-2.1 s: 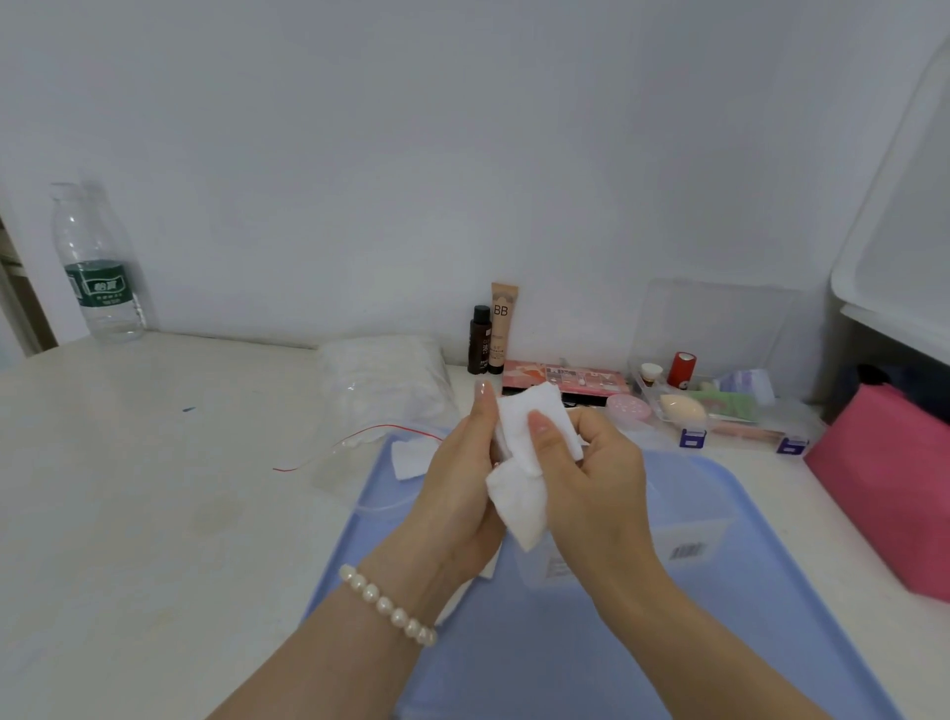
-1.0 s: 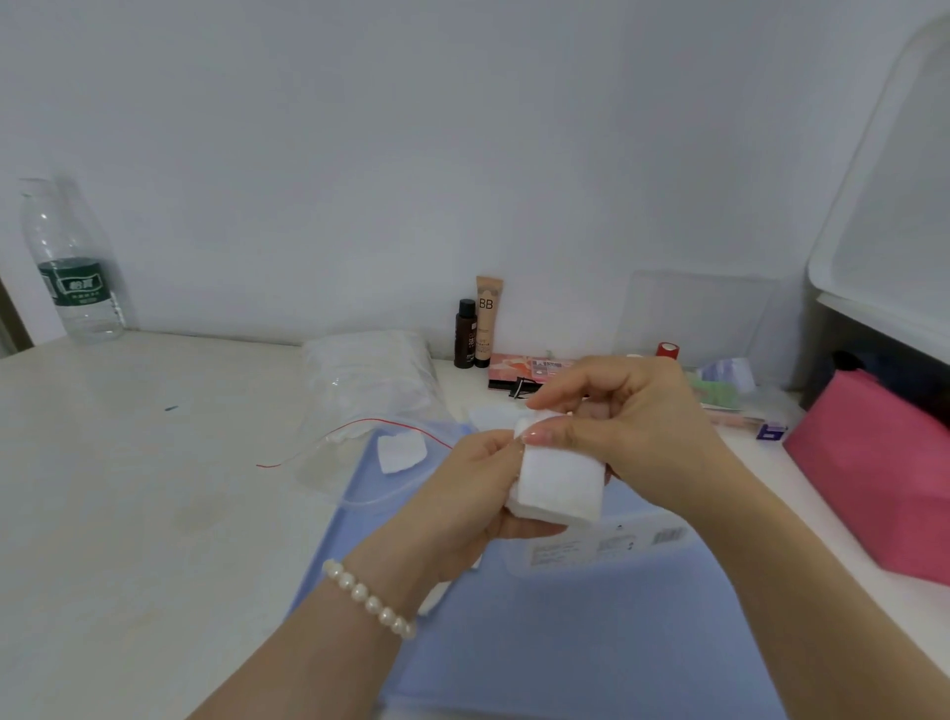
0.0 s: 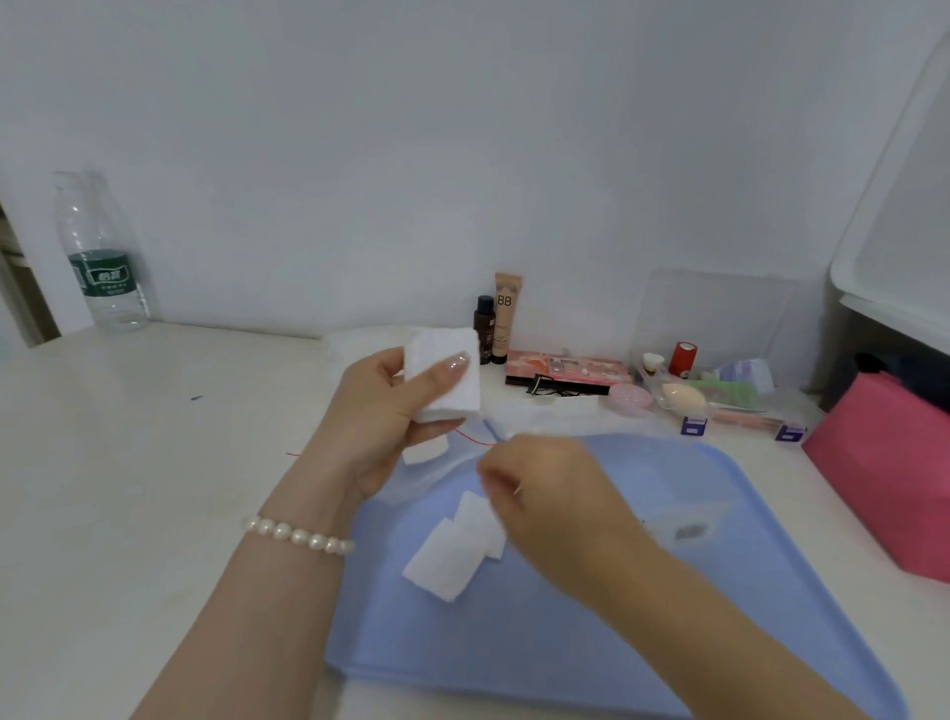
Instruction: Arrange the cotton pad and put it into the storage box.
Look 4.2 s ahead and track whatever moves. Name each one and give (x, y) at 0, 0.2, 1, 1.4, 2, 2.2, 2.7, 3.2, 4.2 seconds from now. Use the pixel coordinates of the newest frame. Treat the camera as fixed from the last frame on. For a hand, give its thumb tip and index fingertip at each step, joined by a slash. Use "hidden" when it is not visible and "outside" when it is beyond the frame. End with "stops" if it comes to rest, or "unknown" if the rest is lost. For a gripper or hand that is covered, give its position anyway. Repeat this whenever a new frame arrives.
stack of white cotton pads: (442, 374) (459, 381) (478, 384) (488, 405) (518, 414) (519, 418) (529, 420) (525, 433) (531, 419)
white square cotton pad: (482, 523) (482, 505) (523, 447) (542, 383) (529, 405) (528, 411) hidden hidden hidden
white square cotton pad: (445, 560) (419, 569) hidden hidden hidden hidden (650, 422) (583, 383) (545, 405)
left hand: (465, 365)/(461, 360) (476, 374)/(473, 364) (506, 380)/(492, 372) (532, 413)/(508, 382) (489, 366)/(538, 387) (477, 358)/(543, 390) (523, 378)/(528, 397) (529, 388)/(531, 388) (498, 373)/(532, 389)
right hand: (495, 470)/(484, 486) (461, 544)/(441, 528) (531, 473)/(524, 449) (541, 375)/(528, 390) (523, 394)/(519, 415) (521, 400)/(521, 415) (638, 393)/(600, 347) (566, 379)/(585, 345) (564, 405)/(554, 402)

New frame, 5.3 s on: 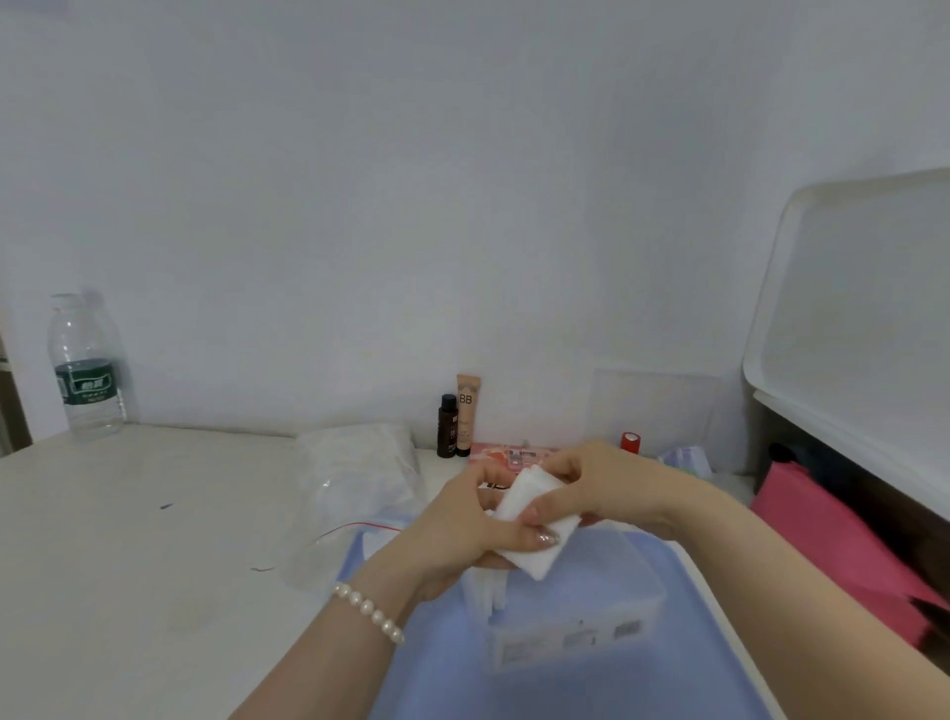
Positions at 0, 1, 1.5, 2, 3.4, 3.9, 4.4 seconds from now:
stack of white cotton pads: (534, 521) (521, 555) (519, 571) (508, 568) stops
clear zip bag of cotton pads: (356, 480) (356, 480) (356, 480) (356, 480) (370, 463) (372, 467) (353, 474)
left hand: (558, 552)/(528, 485) (514, 575)/(483, 513) (519, 600)/(491, 538) (394, 579)/(368, 593) (349, 439)/(373, 441) (349, 453)/(371, 455) (371, 503)/(373, 469)
right hand: (518, 519)/(519, 507) (496, 510)/(547, 501) (502, 525)/(522, 552) (507, 506)/(497, 520) (350, 483)/(350, 472) (360, 494)/(353, 499) (408, 559)/(428, 575)

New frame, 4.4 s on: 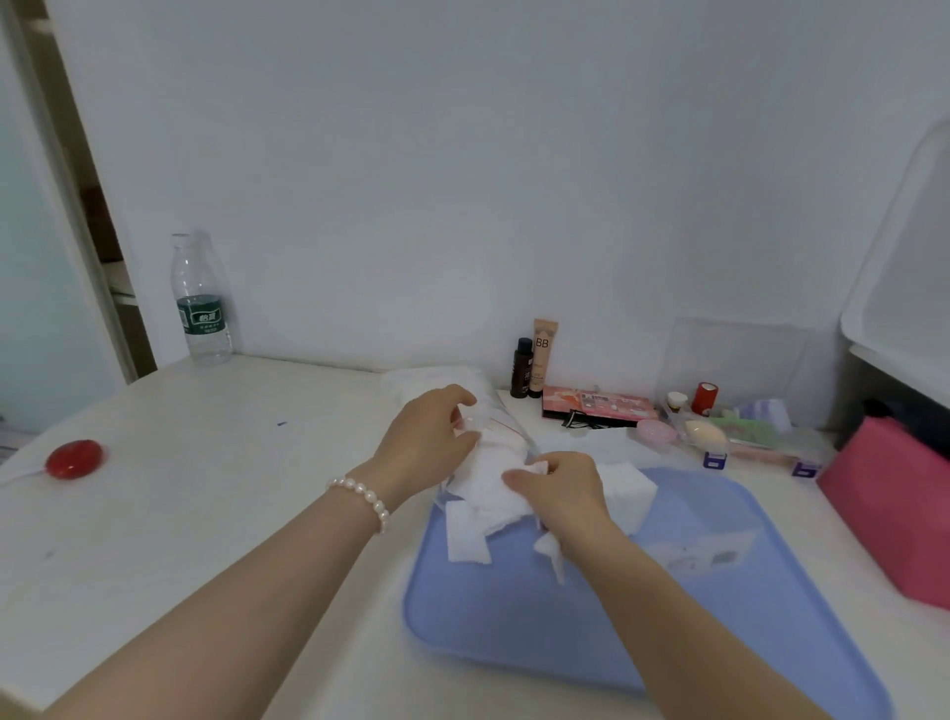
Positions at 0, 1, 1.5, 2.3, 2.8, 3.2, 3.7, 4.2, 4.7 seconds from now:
stack of white cotton pads: hidden (461, 585) (525, 502) (573, 508) (574, 512) (572, 515) (571, 516) (587, 540) (578, 538)
clear zip bag of cotton pads: (457, 401) (454, 420) stops
loose bunch of white cotton pads: (494, 487) (548, 585) stops
white square cotton pad: hidden (576, 543) (589, 483) (576, 505) (576, 510) hidden hidden hidden hidden
white square cotton pad: (551, 554) (645, 631) (656, 601) (636, 621) (630, 623) (629, 626) (630, 628) (597, 534) (588, 533)
left hand: (474, 427)/(474, 398) (466, 580)/(461, 557) (527, 486)/(530, 479) (529, 459)/(584, 486) (555, 477)/(598, 490) (558, 481)/(592, 491) (566, 495)/(595, 489) (595, 511)/(614, 516) (591, 527)/(611, 513)
right hand: (508, 476)/(530, 490) (579, 519)/(612, 548) (595, 470)/(589, 482) (586, 489)/(589, 507) (588, 491)/(584, 506) (582, 496)/(578, 504) (574, 496)/(583, 506) (613, 475)/(598, 435) (642, 540)/(594, 483)

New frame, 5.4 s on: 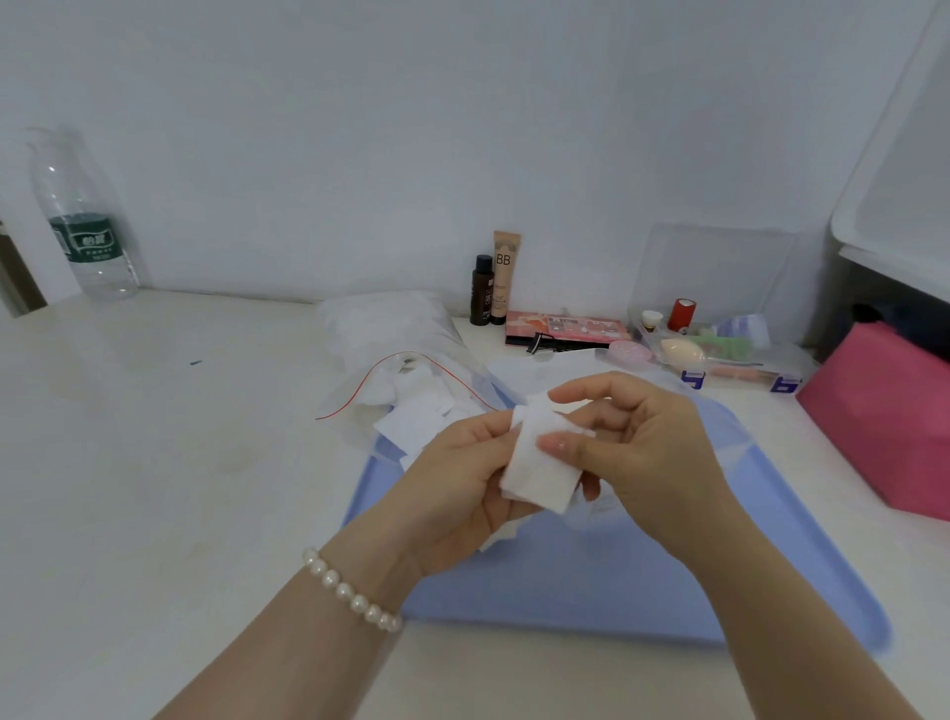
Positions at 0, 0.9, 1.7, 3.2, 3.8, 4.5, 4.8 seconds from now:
stack of white cotton pads: (540, 460) (480, 389) (458, 412) (419, 397) (436, 409) (476, 444) (477, 444)
white square cotton pad: hidden hidden hidden (467, 463) (520, 390) (487, 406) (491, 407)
left hand: (543, 431)/(583, 432) (488, 393)/(514, 373) (472, 412)/(488, 379) (421, 372)/(449, 372) (434, 385)/(463, 383) (442, 386)/(500, 395) (449, 370)/(512, 391)
right hand: (540, 439)/(550, 403) (557, 419)/(543, 413) (494, 426)/(494, 432) (468, 480)/(472, 437) (529, 406)/(537, 397) (497, 425)/(504, 402) (494, 426)/(501, 405)

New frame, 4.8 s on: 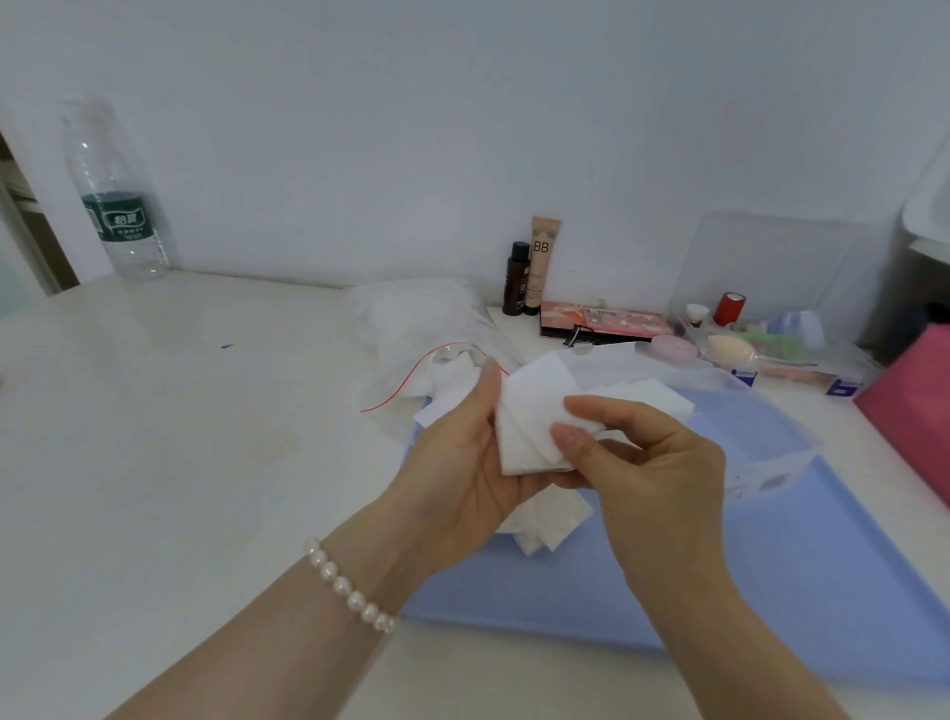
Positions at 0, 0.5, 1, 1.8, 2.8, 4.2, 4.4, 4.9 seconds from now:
stack of white cotton pads: (528, 444) (535, 420) (537, 423) (475, 390) (491, 415) (471, 399) (472, 400) (506, 429)
white square cotton pad: (549, 405) (602, 369) (537, 415) hidden hidden hidden hidden hidden
white square cotton pad: hidden hidden hidden (517, 487) (529, 422) hidden hidden hidden
white square cotton pad: hidden hidden hidden hidden hidden (529, 454) (553, 423) (573, 399)
left hand: (503, 364)/(564, 388) (549, 439)/(572, 389) (527, 395)/(582, 398) (484, 370)/(510, 367) (521, 412)/(545, 393) (476, 367)/(502, 370) (473, 371)/(496, 372) (519, 409)/(538, 398)
right hand: (551, 426)/(563, 405) (621, 396)/(631, 367) (541, 439)/(553, 419) (543, 455)/(539, 441) (542, 440)/(553, 415) (554, 450)/(538, 454) (588, 431)/(567, 423) (596, 425)/(595, 399)

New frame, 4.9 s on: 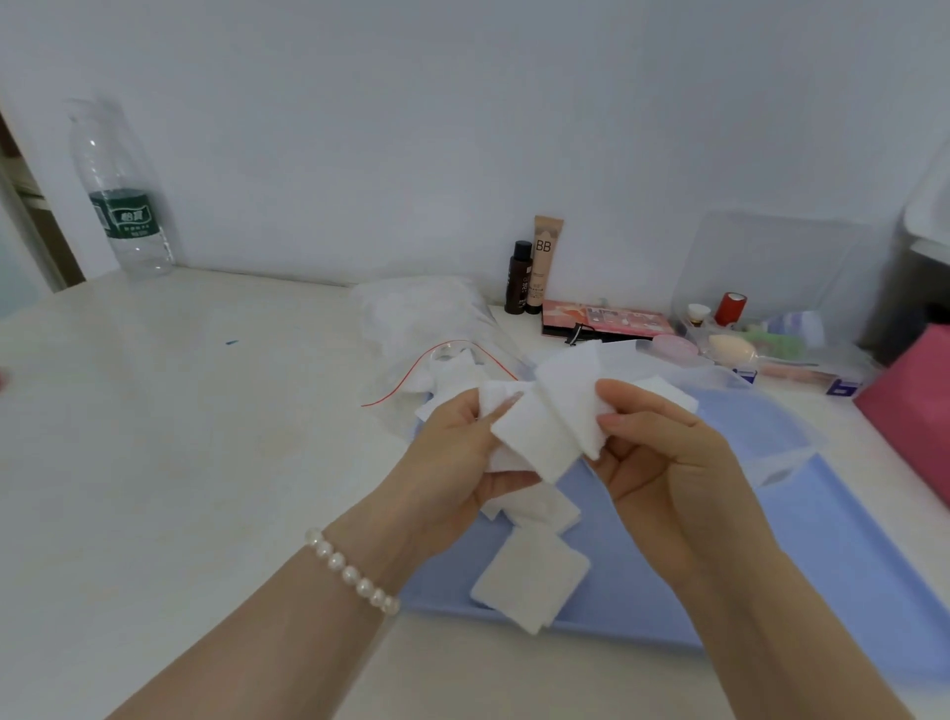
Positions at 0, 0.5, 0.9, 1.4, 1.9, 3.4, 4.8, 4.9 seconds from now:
stack of white cotton pads: (508, 425) (553, 487) (554, 480) (555, 475) (550, 466) (504, 404) (562, 468) (565, 472)
white square cotton pad: (574, 395) (562, 426) (564, 420) (563, 418) (573, 406) hidden hidden hidden
small bunch of white cotton pads: (530, 578) (530, 578) (530, 578) (530, 578) (530, 578) (530, 578) (577, 448) (576, 454)
left hand: (521, 405)/(539, 394) (546, 417)/(585, 431) (544, 412)/(592, 433) (522, 366)/(602, 432) (581, 475)/(595, 441) (518, 382)/(540, 385) (556, 540)/(613, 466) (553, 548)/(619, 474)
right hand: (597, 421)/(595, 395) (584, 425)/(576, 413) (588, 420)/(577, 401) (594, 416)/(580, 402) (607, 396)/(602, 384) (557, 434)/(565, 446) (561, 432)/(579, 427) (555, 438)/(574, 434)

